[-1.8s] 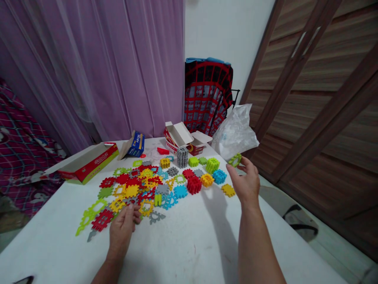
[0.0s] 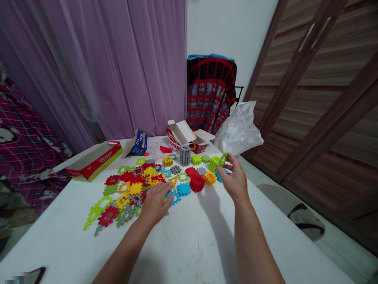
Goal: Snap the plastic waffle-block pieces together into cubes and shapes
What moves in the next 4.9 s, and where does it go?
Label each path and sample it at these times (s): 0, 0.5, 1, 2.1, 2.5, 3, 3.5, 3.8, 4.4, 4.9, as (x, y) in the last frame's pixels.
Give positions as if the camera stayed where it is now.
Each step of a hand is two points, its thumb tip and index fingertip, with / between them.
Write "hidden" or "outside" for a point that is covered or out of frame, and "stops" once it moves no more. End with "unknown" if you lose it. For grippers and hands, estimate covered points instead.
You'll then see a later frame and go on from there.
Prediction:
lime green square frame piece: (223, 159) (222, 160) (214, 163) (207, 163) (214, 159) (230, 154) (231, 154) (206, 163) (180, 178) (179, 181)
blue square waffle piece: (184, 189) (184, 189) (184, 189) (185, 191) (185, 191) (208, 202) (221, 193) stops
left hand: (172, 195)/(173, 187) (166, 196)/(166, 189) (172, 191)/(174, 186) (182, 199)/(183, 183) (185, 198)/(184, 184) (206, 211)/(204, 192) (222, 213)/(214, 192) (168, 205)/(171, 197) (155, 200)/(160, 194) (155, 200)/(161, 194)
right hand: (217, 165)/(225, 153) (217, 165)/(224, 154) (210, 169)/(216, 157) (204, 167)/(207, 156) (209, 164)/(213, 154) (223, 158)/(231, 149) (224, 159)/(231, 149) (200, 167)/(204, 155) (183, 181)/(180, 172) (182, 186)/(180, 176)

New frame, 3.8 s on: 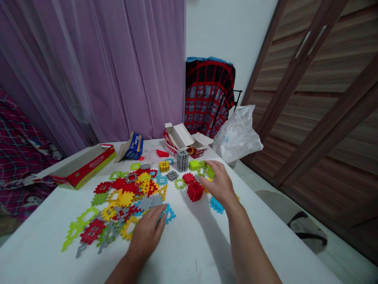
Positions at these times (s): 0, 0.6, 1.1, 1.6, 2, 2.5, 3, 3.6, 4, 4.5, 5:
lime green square frame piece: (204, 170) (176, 185) (176, 188) (174, 187) (173, 188) (172, 188) (174, 187) stops
left hand: (163, 217)/(167, 207) (149, 211)/(154, 204) (149, 211)/(155, 203) (148, 210)/(154, 203) (148, 210)/(154, 203) (148, 210)/(153, 203) (148, 211)/(153, 203) (149, 210)/(154, 203) (161, 205)/(164, 195) (169, 196)/(169, 189) (169, 195)/(170, 188)
right hand: (199, 174)/(202, 161) (180, 189)/(176, 178) (178, 194)/(176, 182) (179, 191)/(174, 179) (178, 194)/(172, 183) (176, 195)/(170, 183) (178, 194)/(173, 181) (193, 174)/(189, 171) (241, 190)/(239, 185) stops

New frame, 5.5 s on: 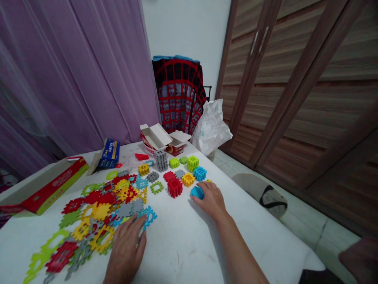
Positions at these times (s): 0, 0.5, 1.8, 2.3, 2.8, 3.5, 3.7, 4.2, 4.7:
right hand: (194, 196)/(196, 186) (193, 199)/(194, 188) (181, 204)/(184, 200) (180, 211)/(180, 207) (201, 199)/(199, 190) (198, 202)/(196, 190) (197, 200)/(197, 191) (199, 201)/(197, 192) (190, 203)/(188, 196)

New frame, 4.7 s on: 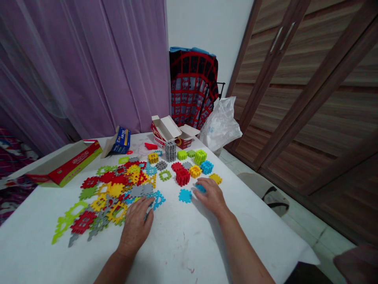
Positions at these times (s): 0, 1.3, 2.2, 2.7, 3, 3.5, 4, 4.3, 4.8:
blue square waffle piece: (185, 196) (202, 184) stops
right hand: (196, 192)/(195, 186) (202, 188)/(204, 183) (203, 189)/(204, 182) (216, 192)/(210, 194) (212, 192)/(206, 193) (216, 182)/(212, 179) (206, 172)/(214, 161) stops

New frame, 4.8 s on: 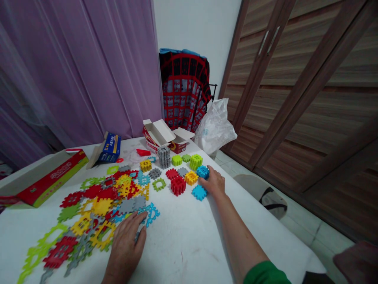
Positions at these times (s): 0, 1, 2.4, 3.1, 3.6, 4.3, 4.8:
gray square waffle piece: (138, 203) (138, 203) hidden (134, 205) (120, 227) (137, 213) (131, 221)
left hand: (141, 228)/(145, 215) (114, 250)/(126, 236) (109, 229)/(112, 216) (101, 231)/(107, 224) (100, 236)/(108, 229) (115, 234)/(115, 220) (117, 233)/(115, 222)
right hand: (202, 178)/(207, 167) (159, 214)/(152, 210) (126, 216)/(123, 211) (119, 222)/(115, 223) (117, 246)/(111, 221) (136, 225)/(132, 208) (128, 237)/(121, 217)

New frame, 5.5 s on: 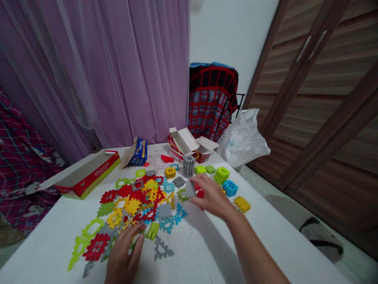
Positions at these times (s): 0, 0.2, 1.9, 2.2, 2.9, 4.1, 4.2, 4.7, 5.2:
gray square waffle piece: (191, 189) (211, 169) (206, 182) (207, 184) (207, 184) (207, 184) (207, 184) (207, 184) hidden
gray square waffle piece: (165, 211) (165, 211) (165, 211) (165, 211) (165, 211) (153, 226) (153, 228) (169, 209) (208, 179)
right hand: (191, 198)/(187, 182) (210, 178)/(205, 166) (210, 187)/(204, 184) (211, 178)/(203, 175) (170, 209)/(165, 207) (156, 237)/(145, 217) (156, 239)/(144, 220) (169, 222)/(163, 202) (211, 186)/(205, 175)

